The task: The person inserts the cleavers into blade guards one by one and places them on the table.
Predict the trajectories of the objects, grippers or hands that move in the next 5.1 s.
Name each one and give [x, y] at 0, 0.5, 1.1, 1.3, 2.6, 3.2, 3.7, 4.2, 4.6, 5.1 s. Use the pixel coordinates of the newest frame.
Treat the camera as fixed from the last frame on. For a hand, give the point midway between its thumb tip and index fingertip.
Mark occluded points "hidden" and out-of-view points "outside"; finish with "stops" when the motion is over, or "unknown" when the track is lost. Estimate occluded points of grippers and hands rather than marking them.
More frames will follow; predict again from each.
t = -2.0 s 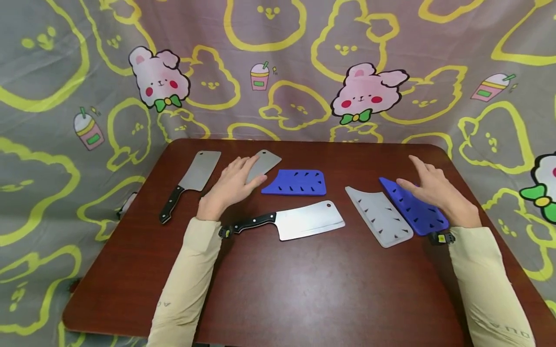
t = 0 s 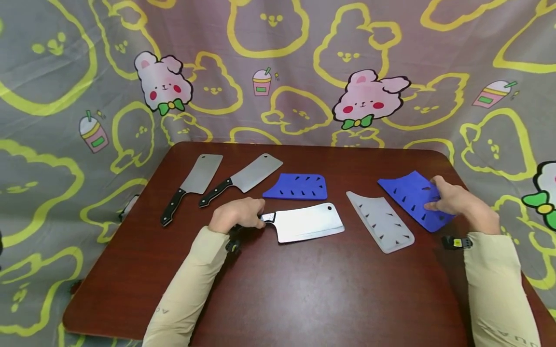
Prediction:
steel cleaver with black handle: [293, 225] [290, 219] [292, 201] [294, 196] [279, 176] [278, 173] [280, 173] [278, 172] stops
blue perforated blade guard: [417, 200] [414, 187] [416, 169] [412, 167] [398, 167] [386, 173] [380, 177] stops
left hand: [261, 222] [260, 213] [267, 196] [271, 192] [250, 177] [248, 174] stops
right hand: [429, 195] [423, 179] [430, 153] [431, 148] [431, 140] [416, 144] [406, 146] [404, 147] [405, 146] [408, 145]

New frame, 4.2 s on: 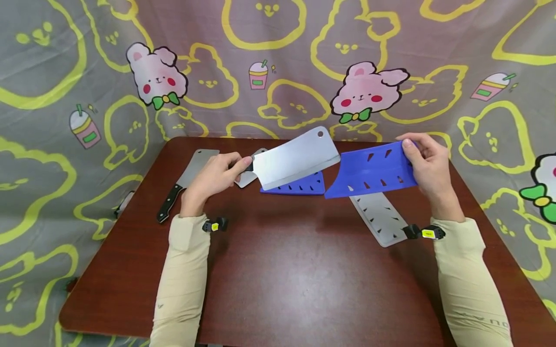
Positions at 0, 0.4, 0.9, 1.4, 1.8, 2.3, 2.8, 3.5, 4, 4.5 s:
steel cleaver with black handle: [275, 167] [276, 165] [275, 163] [275, 164] [283, 165] [281, 171] [280, 173] [288, 192] [287, 188] [287, 187]
left hand: [244, 168] [245, 168] [243, 166] [243, 167] [250, 172] [249, 176] [249, 178] [256, 190] [258, 184] [259, 185]
right hand: [402, 141] [403, 140] [407, 139] [405, 139] [415, 136] [413, 137] [412, 135] [407, 139] [402, 139] [394, 143]

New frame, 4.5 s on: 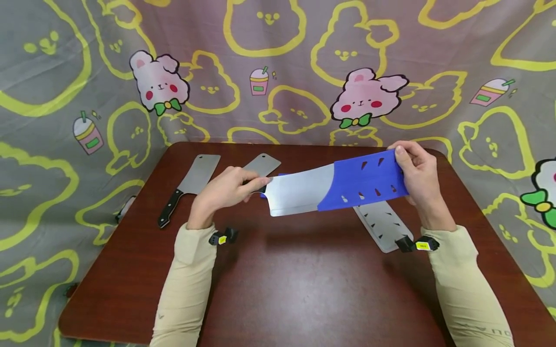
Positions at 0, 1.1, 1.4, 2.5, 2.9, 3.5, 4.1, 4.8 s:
steel cleaver with black handle: [287, 193] [291, 197] [289, 196] [286, 227] [286, 230] stops
blue perforated blade guard: [367, 180] [327, 199] [324, 200] [319, 234] [318, 239] stops
left hand: [259, 190] [273, 194] [274, 195] [273, 228] [274, 231] [268, 216] [243, 192] [225, 187]
right hand: [393, 149] [354, 168] [348, 170] [330, 218] [329, 223] [343, 216] [366, 208] [376, 215]

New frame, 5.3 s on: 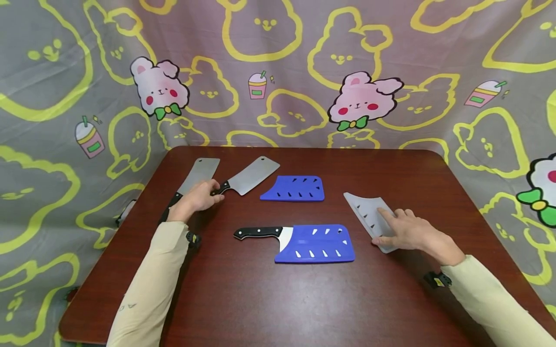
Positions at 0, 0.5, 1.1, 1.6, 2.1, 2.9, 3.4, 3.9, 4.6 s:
steel cleaver with black handle: [242, 180] [241, 181] [243, 179] [242, 177] [249, 173] [257, 159] [266, 164] [270, 167] [273, 169]
translucent white blade guard: [376, 221] [374, 217] [377, 209] [375, 201] [367, 178] [368, 174] stops
left hand: [220, 192] [217, 195] [220, 195] [218, 191] [230, 182] [231, 172] [233, 177] [238, 179] [241, 181]
right hand: [376, 227] [379, 217] [384, 201] [386, 189] [386, 162] [387, 155] [395, 154] [398, 154] [401, 153]

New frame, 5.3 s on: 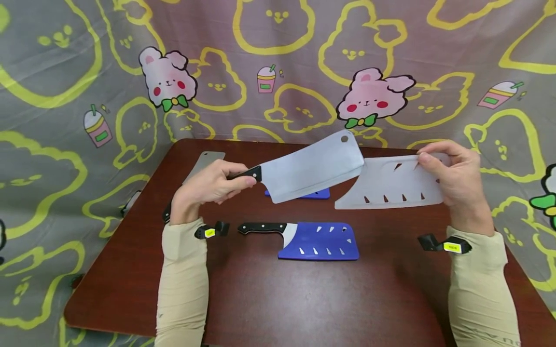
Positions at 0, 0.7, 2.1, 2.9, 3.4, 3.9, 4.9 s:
steel cleaver with black handle: [288, 176] [293, 200] [328, 203] [355, 204] [367, 208] [370, 214] [370, 217]
translucent white blade guard: [394, 182] [406, 192] hidden [384, 205] [392, 208] [395, 216] [411, 222]
left hand: [244, 187] [250, 202] [294, 202] [314, 202] [327, 205] [331, 212] [313, 201]
right hand: [419, 153] [416, 158] [372, 171] [394, 181] [400, 184] [400, 192] [378, 188]

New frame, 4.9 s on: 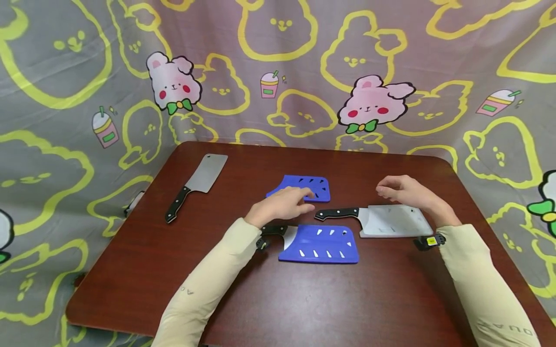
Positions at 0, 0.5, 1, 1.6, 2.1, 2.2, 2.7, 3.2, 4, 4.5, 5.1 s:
steel cleaver with black handle: [199, 180] [199, 180] [199, 180] [199, 180] [199, 180] [199, 180] [199, 180] [209, 178] [210, 177] [208, 175] [228, 152]
left hand: [314, 204] [289, 196] [257, 183] [224, 173] [204, 177] [201, 178] [192, 184] [188, 190] [182, 197] [183, 194] [198, 168]
right hand: [378, 192] [355, 186] [336, 185] [321, 189] [315, 190] [315, 190] [310, 187] [311, 189] [312, 186] [311, 182] [320, 172]

